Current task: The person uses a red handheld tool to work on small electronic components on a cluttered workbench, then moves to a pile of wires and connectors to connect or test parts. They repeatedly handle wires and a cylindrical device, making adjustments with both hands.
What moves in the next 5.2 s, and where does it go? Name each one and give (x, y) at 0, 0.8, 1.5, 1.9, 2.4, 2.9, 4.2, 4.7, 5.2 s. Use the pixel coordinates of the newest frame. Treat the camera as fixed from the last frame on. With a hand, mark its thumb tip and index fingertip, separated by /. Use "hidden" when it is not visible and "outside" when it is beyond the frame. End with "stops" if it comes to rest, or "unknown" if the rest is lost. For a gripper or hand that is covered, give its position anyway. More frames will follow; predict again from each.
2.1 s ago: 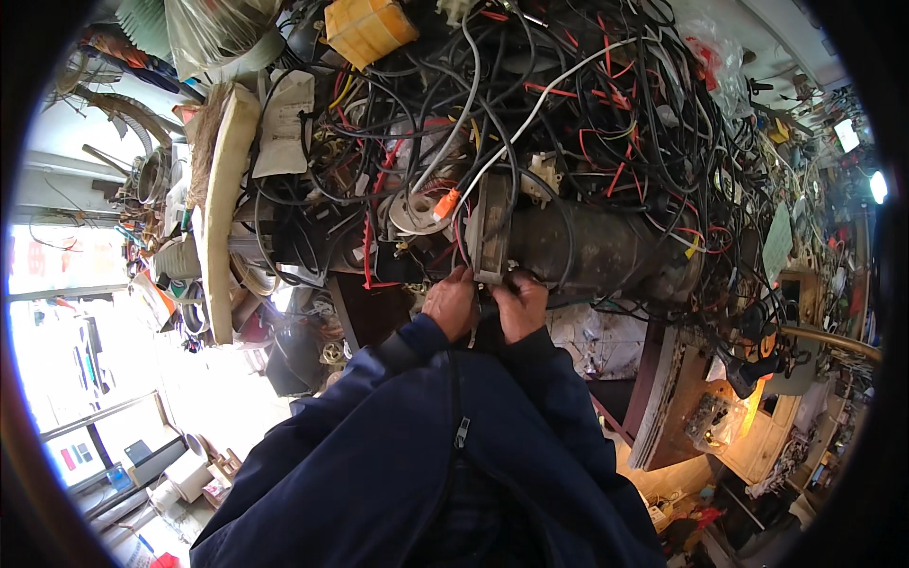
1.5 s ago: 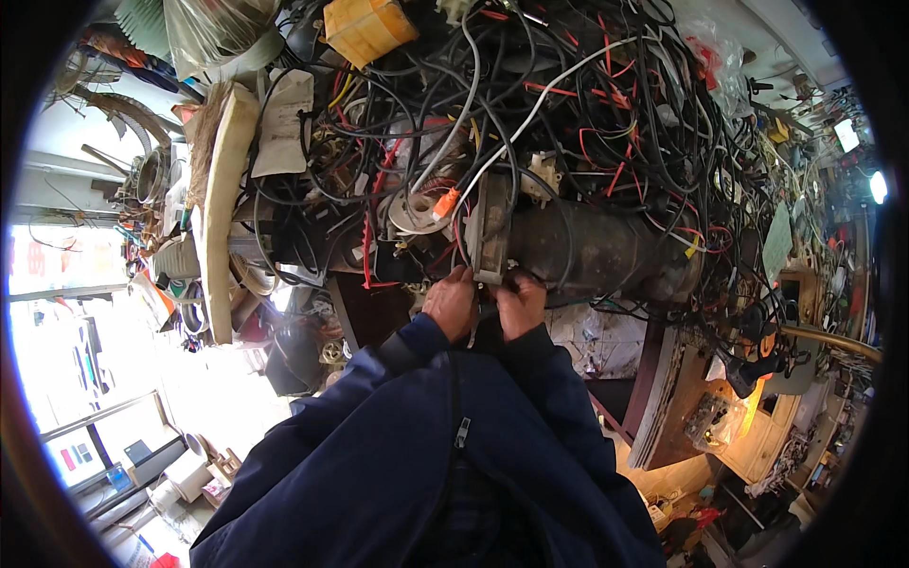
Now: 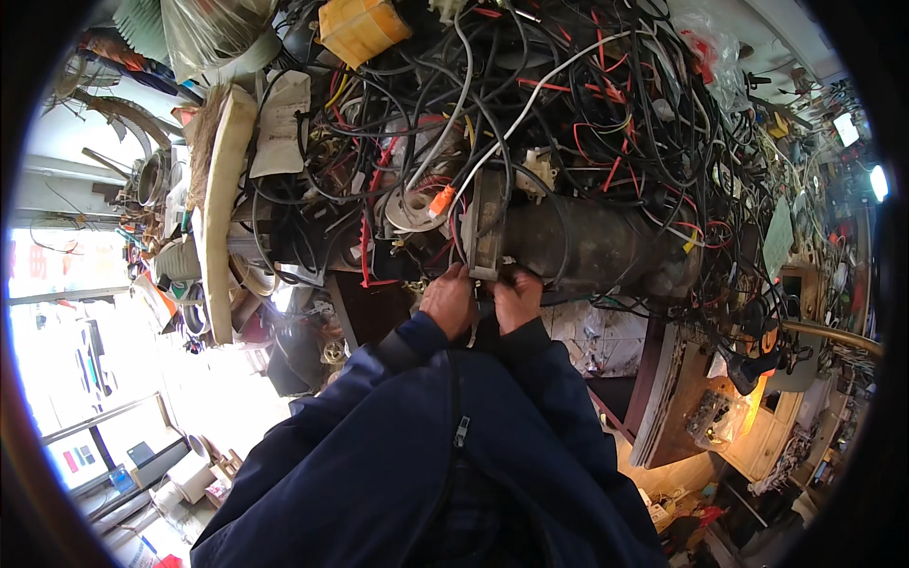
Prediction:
left hand: (465, 294)/(468, 280) (471, 282)/(472, 264) (476, 307)/(478, 294) (493, 319)/(493, 307) (493, 317)/(490, 308) (471, 284)/(465, 270) (471, 271)/(470, 265) stops
right hand: (492, 279)/(487, 274) (527, 308)/(519, 306) (516, 315)/(515, 306) (508, 312)/(506, 306) (507, 313)/(501, 305) (499, 281)/(499, 276) stops

